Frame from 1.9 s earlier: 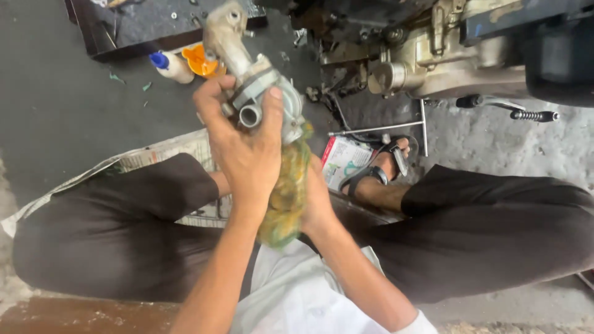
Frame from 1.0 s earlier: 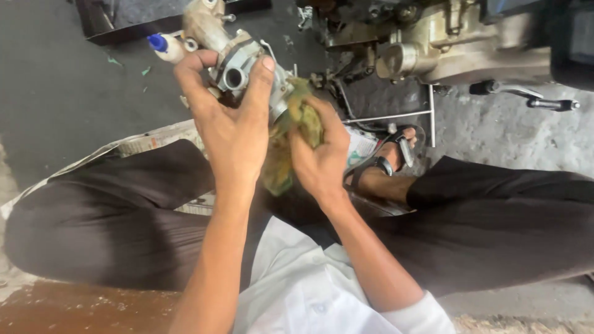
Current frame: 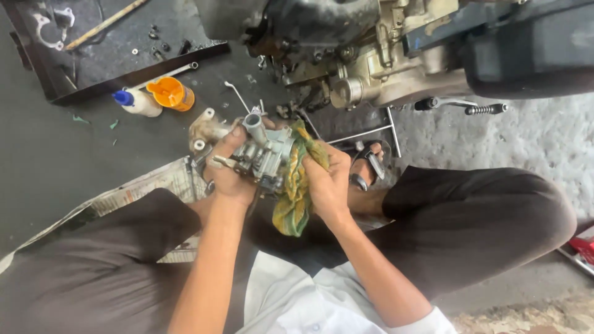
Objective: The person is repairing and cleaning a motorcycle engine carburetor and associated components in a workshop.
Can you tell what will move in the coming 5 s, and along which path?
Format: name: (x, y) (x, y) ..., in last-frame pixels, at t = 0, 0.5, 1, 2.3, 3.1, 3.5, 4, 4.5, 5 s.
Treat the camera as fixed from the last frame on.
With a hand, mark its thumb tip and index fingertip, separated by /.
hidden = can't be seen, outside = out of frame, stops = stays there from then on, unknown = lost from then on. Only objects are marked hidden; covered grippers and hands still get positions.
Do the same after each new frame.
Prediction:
silver carburetor with intake manifold: (257, 153) (255, 142) (259, 142) (251, 149) (268, 160) (242, 159) (242, 150) (267, 168) (264, 188)
green and yellow rag: (297, 178) (331, 145) (339, 140) (338, 162) (340, 157) (319, 165) (336, 156) (319, 150) (273, 216)
left hand: (239, 129)/(269, 126) (238, 125)/(254, 123) (232, 119)/(255, 116) (214, 130)/(266, 134) (238, 142)/(275, 137) (224, 152)/(266, 142) (210, 144)/(254, 138) (253, 164)/(281, 144) (257, 178)/(274, 161)
right hand: (303, 155)/(296, 152) (348, 140)/(347, 128) (342, 155)/(356, 132) (332, 184)/(321, 174) (306, 186)/(306, 175) (330, 179)/(323, 174) (288, 201)/(300, 183) (304, 195)/(304, 186) (312, 188)/(320, 180)

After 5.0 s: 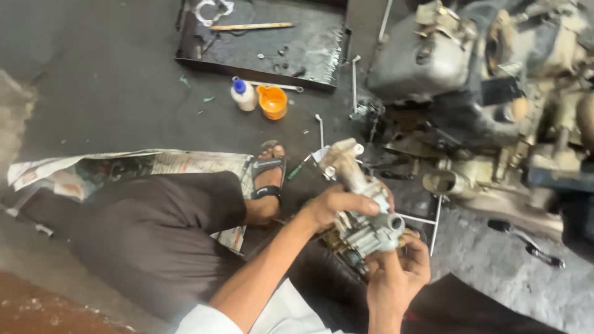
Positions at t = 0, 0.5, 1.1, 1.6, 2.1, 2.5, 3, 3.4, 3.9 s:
silver carburetor with intake manifold: (368, 221) (370, 215) (349, 206) (316, 188) (331, 170) (332, 180) (340, 188) (344, 188) (357, 194)
green and yellow rag: (336, 243) (308, 204) (312, 193) (379, 169) (380, 178) (379, 200) (387, 213) (392, 217) (419, 224)
green-handled screwdriver: (297, 170) (297, 170) (297, 170) hidden hidden hidden hidden (365, 258) (343, 222)
left hand: (372, 210)/(388, 204) (377, 206)/(389, 204) (344, 192)/(367, 186) (298, 180)/(331, 176) (315, 165)/(337, 140) (316, 168)/(335, 155) (328, 174)/(355, 173) (331, 172)/(358, 173) (346, 176)/(370, 185)
right hand: (387, 242)/(398, 240) (403, 263)/(395, 226) (415, 211)/(399, 197) (332, 160)/(338, 167) (356, 226)/(366, 215) (355, 227)/(360, 225) (353, 221)/(357, 227) (385, 266)/(392, 259) (397, 250)/(397, 229)

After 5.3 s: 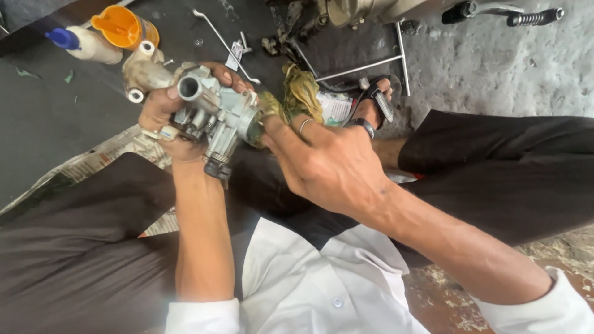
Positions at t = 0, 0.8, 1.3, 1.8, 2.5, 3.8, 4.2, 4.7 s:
silver carburetor with intake manifold: (210, 109) (195, 117) (177, 116) (160, 113) (187, 114) (192, 114) (199, 112) (209, 109)
green and yellow rag: (293, 100) (286, 105) (285, 107) (279, 120) (298, 115) (278, 102) (276, 101) (290, 100)
green-handled screwdriver: hidden (310, 141) (286, 125) (308, 104) (342, 119) (327, 127) (294, 136) (283, 138)
left hand: (165, 93)/(219, 83) (141, 101)/(209, 90) (117, 101)/(185, 89) (131, 103)/(163, 82) (144, 104)/(186, 85) (147, 98)/(193, 75) (150, 99)/(207, 86) (163, 96)/(216, 87)
right hand: (271, 143)/(270, 117) (276, 148)/(287, 145) (289, 132)/(291, 117) (303, 111)/(304, 106) (337, 128)/(346, 111) (286, 138)/(274, 114) (291, 149)/(291, 117) (287, 145)/(275, 123)

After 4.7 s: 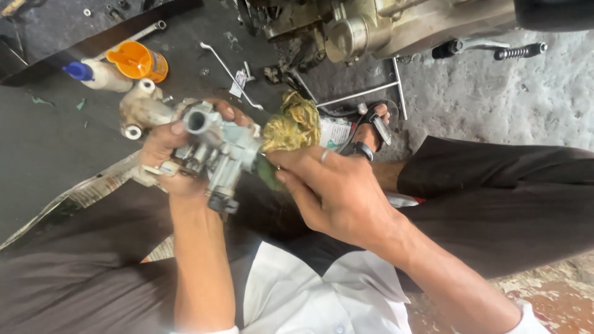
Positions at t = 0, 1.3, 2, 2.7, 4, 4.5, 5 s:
silver carburetor with intake manifold: (213, 141) (235, 140) (231, 151) (214, 152) (223, 152) (200, 149) (196, 166)
green and yellow rag: (290, 135) (294, 132) (289, 124) (291, 142) (292, 139) (291, 140) (298, 144)
green-handled screwdriver: (283, 170) (303, 161) hidden hidden hidden hidden hidden
left hand: (171, 130)/(221, 121) (197, 129)/(234, 115) (195, 138)/(242, 128) (176, 139)/(227, 127) (190, 129)/(228, 122) (172, 134)/(211, 124) (159, 157)/(210, 136)
right hand: (286, 176)/(275, 156) (302, 174)/(287, 160) (277, 181)/(294, 174) (286, 171)/(295, 197) (277, 176)/(290, 178) (316, 161)/(330, 169) (324, 156)/(340, 163)

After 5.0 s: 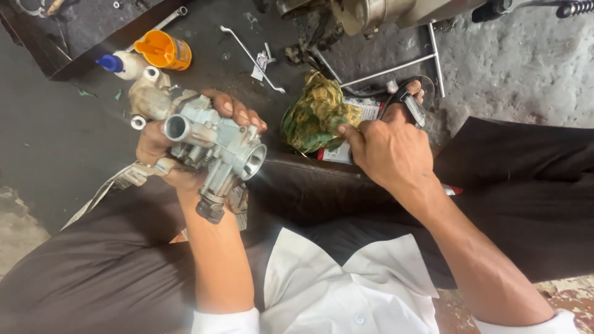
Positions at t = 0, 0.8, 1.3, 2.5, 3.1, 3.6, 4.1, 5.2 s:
silver carburetor with intake manifold: (206, 144) (171, 173) (195, 182) (200, 174) hidden hidden outside (72, 187)
green and yellow rag: (317, 116) (307, 114) (309, 158) (285, 190) (254, 149) stops
left hand: (168, 135)/(218, 111) (119, 168)/(180, 127) (160, 189)/(211, 147) (156, 177)/(176, 116) unknown
right hand: (346, 128)/(363, 135) (319, 128)/(316, 118) (268, 203)/(260, 183) (263, 214)/(264, 199) (312, 152)/(316, 124) unknown

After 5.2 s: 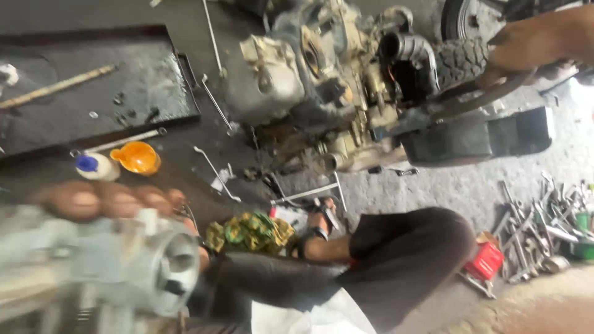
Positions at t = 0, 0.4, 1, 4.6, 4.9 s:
green and yellow rag: (249, 234) (249, 234) (249, 234) outside (380, 278)
tan rubber hose: (478, 100) (443, 155) (379, 161) (369, 158) (369, 158)
right hand: (459, 91)/(470, 101) (338, 139)/(346, 96) (394, 149)/(400, 123) (328, 275)/(336, 264) (416, 236)/(380, 232)

